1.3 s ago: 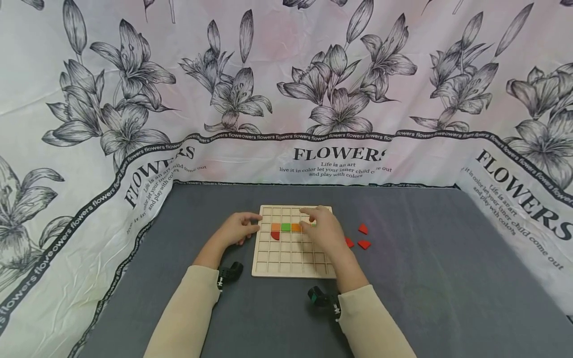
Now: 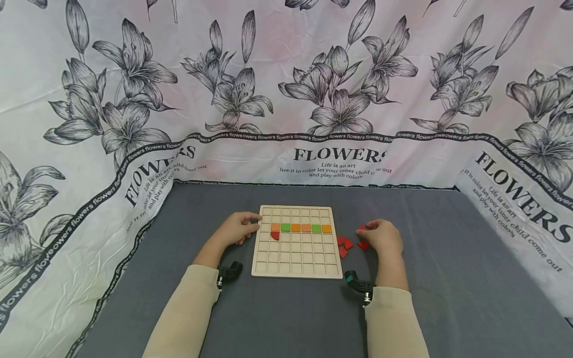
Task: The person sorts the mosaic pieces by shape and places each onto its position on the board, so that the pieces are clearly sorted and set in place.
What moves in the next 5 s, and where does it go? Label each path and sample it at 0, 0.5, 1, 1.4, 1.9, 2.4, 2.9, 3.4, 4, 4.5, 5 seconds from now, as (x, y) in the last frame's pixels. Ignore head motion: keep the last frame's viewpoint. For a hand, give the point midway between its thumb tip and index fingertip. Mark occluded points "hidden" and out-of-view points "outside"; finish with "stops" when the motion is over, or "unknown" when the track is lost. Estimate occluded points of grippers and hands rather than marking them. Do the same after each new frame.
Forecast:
red quarter-circle tile: (362, 229) (363, 224) (364, 224) (364, 215) (340, 203) (308, 210) (289, 229) (286, 237) stops
right hand: (367, 229) (369, 224) (371, 225) (370, 215) (346, 203) (315, 210) (295, 229) (293, 237) (293, 237) (289, 237) (294, 233)

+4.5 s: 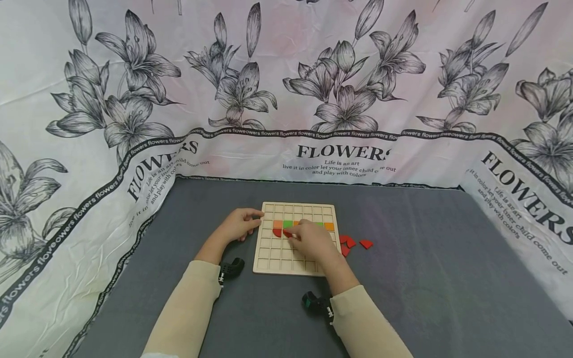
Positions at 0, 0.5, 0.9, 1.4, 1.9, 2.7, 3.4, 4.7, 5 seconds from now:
red quarter-circle tile: (350, 243) (350, 243) (350, 243) (350, 243) (350, 240) (353, 219) (329, 218) (298, 233) (299, 233)
right hand: (291, 234) (297, 230) (323, 221) (355, 229) (353, 240) (358, 221) (334, 219) (305, 235) (322, 222)

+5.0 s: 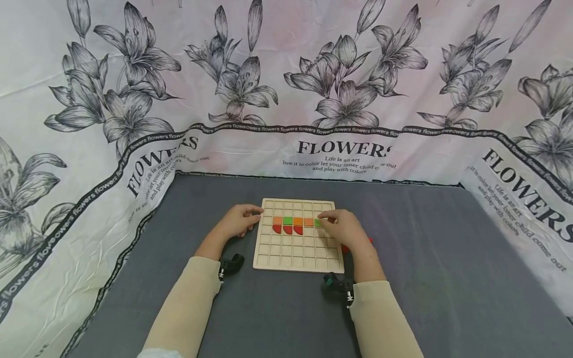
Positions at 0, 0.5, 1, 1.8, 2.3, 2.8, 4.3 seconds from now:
red quarter-circle tile: (344, 232) (343, 231) (344, 224) (313, 227) (309, 231) stops
red quarter-circle tile: (345, 250) (345, 250) (345, 250) (345, 250) hidden hidden (341, 219)
right hand: (322, 218) (345, 229) (346, 223) (318, 228) (315, 231) (318, 228) (346, 220)

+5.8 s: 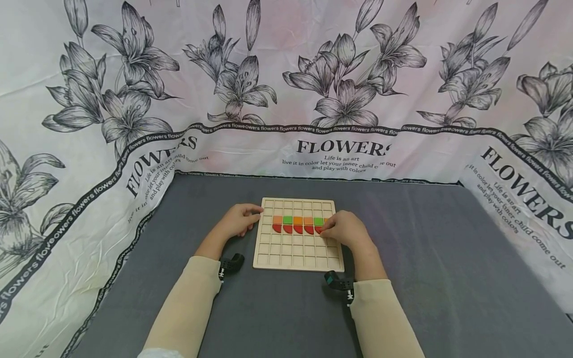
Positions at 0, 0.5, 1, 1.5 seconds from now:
right hand: (326, 234) (345, 214) (368, 239) (365, 233)

